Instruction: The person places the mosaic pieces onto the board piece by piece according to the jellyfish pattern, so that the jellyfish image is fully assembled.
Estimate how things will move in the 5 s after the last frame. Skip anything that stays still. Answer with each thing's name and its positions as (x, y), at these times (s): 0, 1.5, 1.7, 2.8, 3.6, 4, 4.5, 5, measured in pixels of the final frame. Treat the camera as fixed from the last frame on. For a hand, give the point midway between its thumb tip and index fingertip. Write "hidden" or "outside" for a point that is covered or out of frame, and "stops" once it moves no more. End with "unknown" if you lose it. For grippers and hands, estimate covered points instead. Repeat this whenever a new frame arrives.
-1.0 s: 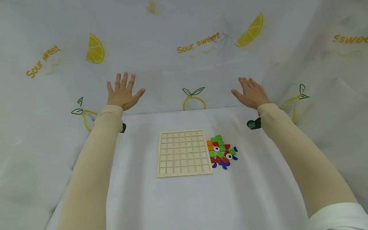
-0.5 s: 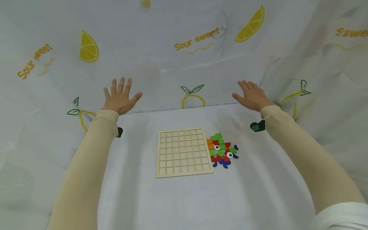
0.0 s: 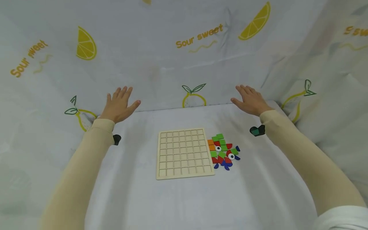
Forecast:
red quarter-circle tile: (229, 146) (229, 146) (229, 146) (229, 139) (217, 126) (210, 126) (202, 127) (196, 134)
left hand: (139, 94) (166, 154) stops
right hand: (239, 93) (232, 141) (231, 143) (232, 138) (220, 123) (213, 123) (205, 124) (199, 130)

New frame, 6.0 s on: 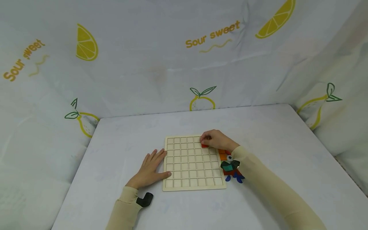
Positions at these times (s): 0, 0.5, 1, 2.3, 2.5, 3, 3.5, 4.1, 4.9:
green square tile: (232, 144) (232, 144) (232, 144) (232, 144) (232, 144) (231, 143) (225, 134) (209, 130) (198, 139)
right hand: (205, 143) (206, 143) (215, 135) (236, 139) (236, 141) (236, 144) (231, 133) (214, 129) (202, 137)

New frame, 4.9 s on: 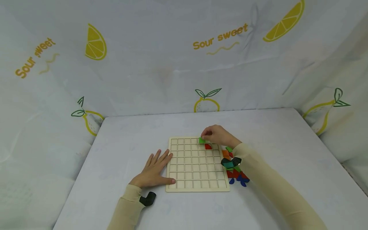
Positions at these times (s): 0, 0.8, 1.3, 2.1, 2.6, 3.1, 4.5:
right hand: (206, 139) (205, 144) (205, 145) (215, 134) (225, 136) (230, 141) (234, 146)

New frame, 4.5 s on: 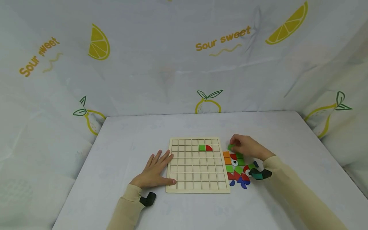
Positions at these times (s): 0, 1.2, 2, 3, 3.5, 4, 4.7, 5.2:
green square tile: (231, 148) (212, 135) (198, 140) (195, 147) stops
right hand: (235, 148) (218, 134) (204, 139) (199, 145) (199, 146) (203, 140) (227, 141) (238, 146)

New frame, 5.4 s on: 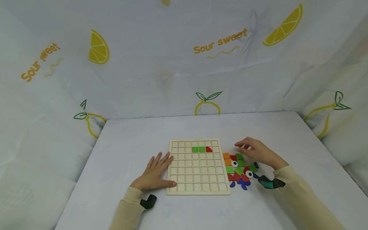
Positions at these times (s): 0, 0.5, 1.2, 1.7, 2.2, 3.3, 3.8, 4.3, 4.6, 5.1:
green square tile: (239, 157) (239, 157) (240, 156) (240, 154) (238, 151) (205, 138) (196, 139) (190, 143) (188, 144) (188, 148)
right hand: (240, 149) (243, 156) (242, 158) (242, 157) (242, 154) (208, 140) (199, 141) (192, 144) (190, 145) (190, 149)

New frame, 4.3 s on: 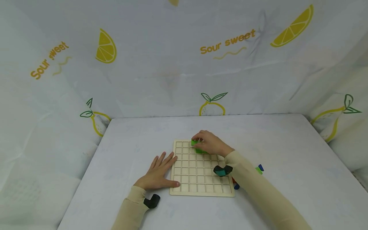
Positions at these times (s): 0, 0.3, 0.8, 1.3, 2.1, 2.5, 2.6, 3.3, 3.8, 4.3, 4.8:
green square tile: (194, 143) (192, 145) (192, 148) stops
red quarter-circle tile: (238, 159) (238, 159) (238, 159) (238, 159) (238, 159) (238, 159) (238, 159) (238, 159) (238, 159) (237, 159) (237, 151)
right hand: (197, 144) (195, 146) (194, 149) (194, 151) (195, 151) (202, 144) (208, 144) (234, 150) (241, 157) (242, 162) (238, 152)

